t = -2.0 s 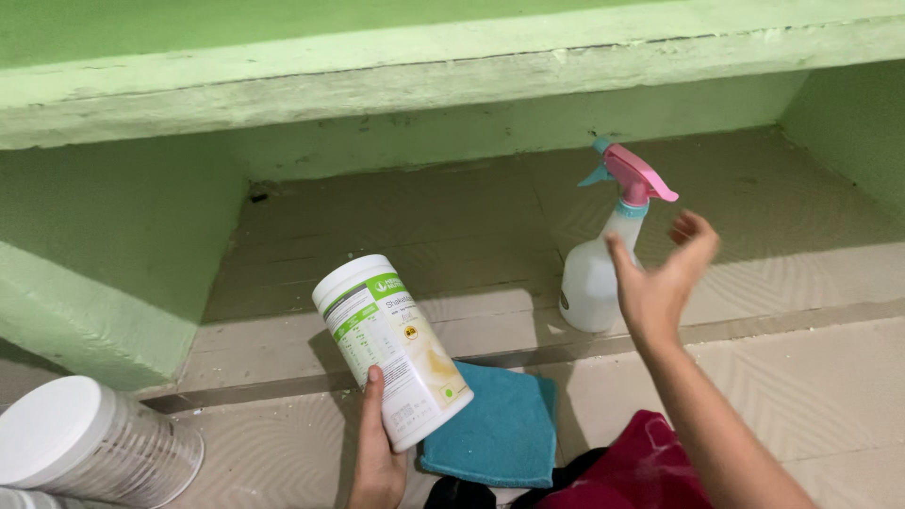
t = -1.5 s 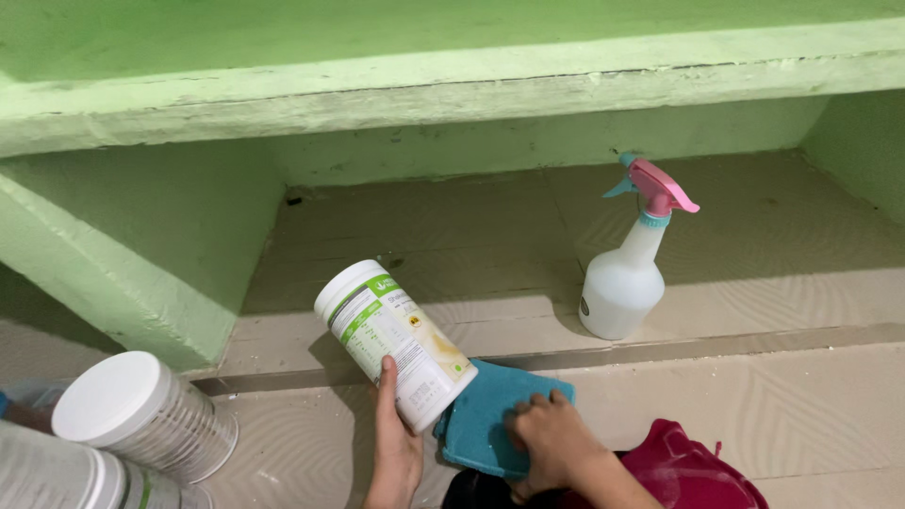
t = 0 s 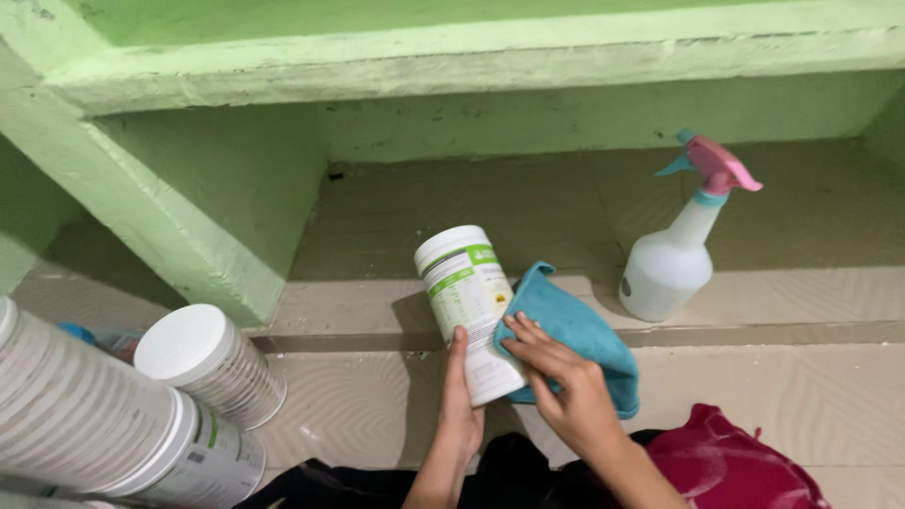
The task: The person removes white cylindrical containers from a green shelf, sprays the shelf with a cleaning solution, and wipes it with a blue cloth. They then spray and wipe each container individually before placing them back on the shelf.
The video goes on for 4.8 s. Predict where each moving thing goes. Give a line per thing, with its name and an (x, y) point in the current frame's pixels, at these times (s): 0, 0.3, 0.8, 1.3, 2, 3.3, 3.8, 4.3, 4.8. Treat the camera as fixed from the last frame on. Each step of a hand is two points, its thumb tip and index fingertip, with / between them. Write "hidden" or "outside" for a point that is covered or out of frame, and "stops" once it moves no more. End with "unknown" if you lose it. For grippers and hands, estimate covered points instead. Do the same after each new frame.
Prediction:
white container with green label: (474, 314) (490, 313) (487, 314) (503, 318) (498, 315) (479, 316) (500, 316) (483, 315) (502, 319)
blue cloth: (577, 336) (583, 332) (559, 326) (560, 380) (561, 381) (570, 332) (562, 374) (564, 342) (560, 382)
left hand: (455, 337)/(480, 327) (463, 335)/(492, 327) (465, 333)/(484, 324) (473, 338)/(493, 330) (474, 335)/(484, 322) (460, 331)/(476, 324) (474, 332)/(485, 325) (455, 330)/(475, 322) (473, 331)/(482, 321)
right hand: (531, 369)/(508, 336) (526, 305)/(505, 269) (529, 360)/(504, 330) (529, 284)/(514, 258) (531, 292)/(518, 268) (515, 366)/(498, 337) (533, 279)/(527, 259) (522, 395)/(501, 370) (525, 277)/(514, 257)

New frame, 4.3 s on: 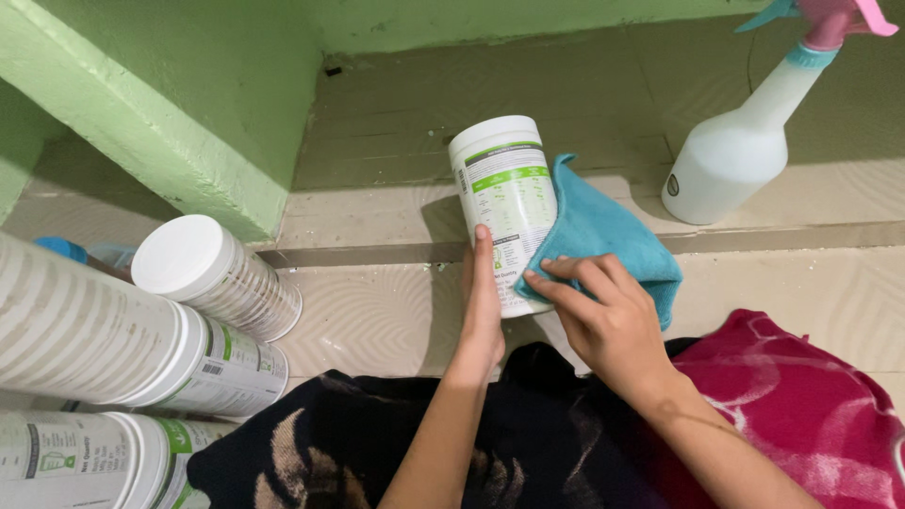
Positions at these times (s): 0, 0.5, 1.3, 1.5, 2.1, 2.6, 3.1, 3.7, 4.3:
white container with green label: (509, 216) (532, 219) (540, 219) (528, 221) (534, 218) (516, 217) (525, 213) (540, 207) (532, 197)
blue cloth: (605, 240) (599, 284) (608, 285) (599, 193) (596, 221) (613, 239) (617, 219) (617, 287) (642, 247)
left hand: (478, 233)/(499, 225) (498, 232)/(507, 224) (502, 234)/(508, 228) (500, 235)/(502, 224) (498, 233)/(508, 224) (493, 231)/(492, 226) (486, 236)/(520, 237) (515, 241)/(514, 223) (512, 233)/(509, 219)
right hand: (556, 299)/(532, 272) (562, 164)/(548, 139) (577, 164)/(565, 138) (558, 240)/(536, 209) (572, 195)/(562, 175) (565, 303)/(541, 277) (583, 270)/(566, 244) (578, 143)/(562, 125) (555, 266)/(533, 238)

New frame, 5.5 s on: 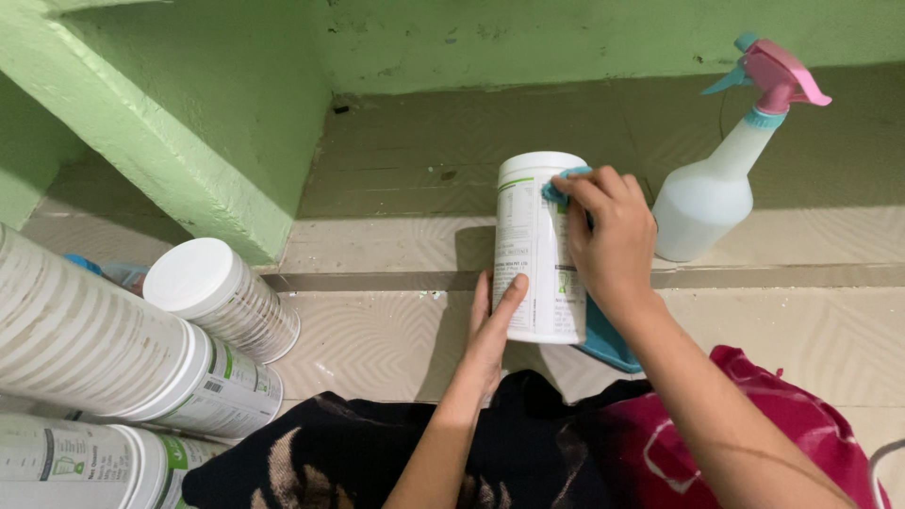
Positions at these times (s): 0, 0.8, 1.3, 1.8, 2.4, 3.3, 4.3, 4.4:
white container with green label: (540, 249) (523, 250) (535, 246) (522, 242) (524, 243) (525, 245) (518, 245) (513, 242)
blue cloth: (602, 331) (609, 271) (603, 334) (615, 284) (624, 288) (623, 282) (643, 287) (621, 284)
left hand: (520, 281)/(513, 263) (487, 275)/(519, 276) (501, 273)/(490, 268) (496, 270)/(485, 265) (502, 271)/(499, 261) (502, 275)/(501, 262) (481, 269)/(518, 267) (482, 266)/(511, 264)
right hand: (573, 200)/(560, 182) (582, 318)/(567, 294) (565, 213)/(548, 193) (550, 330)/(528, 299) (542, 293)/(523, 269) (545, 296)/(522, 270) (567, 304)/(552, 280) (550, 324)/(529, 301)

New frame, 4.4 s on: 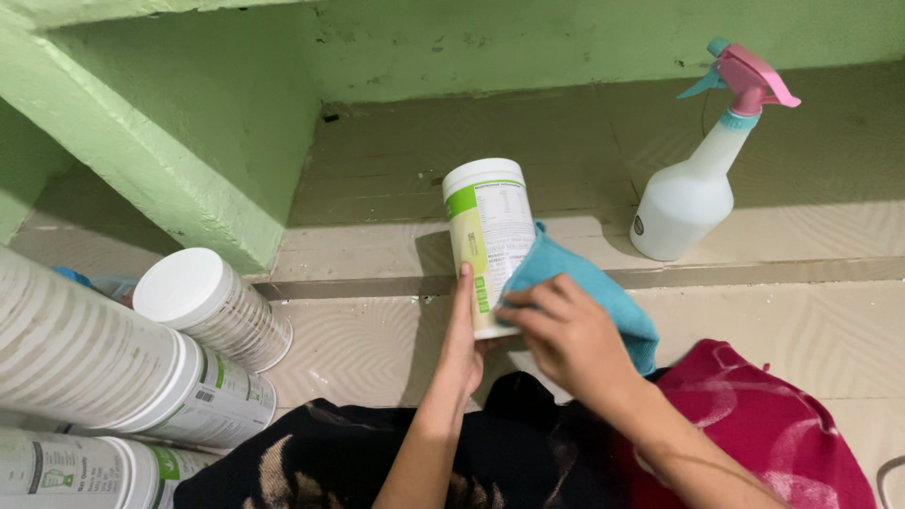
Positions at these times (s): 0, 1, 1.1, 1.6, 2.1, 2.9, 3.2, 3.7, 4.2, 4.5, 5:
white container with green label: (492, 247) (496, 248) (481, 253) (460, 265) (458, 268) (453, 248) (490, 248) (492, 254) (489, 249) (488, 260) (468, 260)
blue cloth: (594, 286) (589, 301) (612, 305) (599, 317) (618, 321) (573, 304) (612, 267) (544, 200) (527, 235) (538, 347) (536, 240)
left hand: (461, 273)/(491, 270) (484, 273)/(482, 266) (476, 272)/(487, 272) (441, 270)/(484, 266) (434, 272)/(480, 263) (483, 275)/(444, 265) (528, 310)/(449, 255) (528, 299)/(454, 238) (514, 282)/(447, 216) (528, 289)/(448, 224) (515, 286)/(451, 224)
right hand: (527, 328)/(505, 306) (529, 345)/(504, 318) (539, 306)/(524, 283) (507, 310)/(504, 290) (528, 269)/(528, 251) (597, 247)/(596, 232) (691, 176)/(683, 159) (485, 258)/(499, 203) (496, 299)/(476, 259) (531, 268)/(507, 234) (473, 278)/(449, 244)

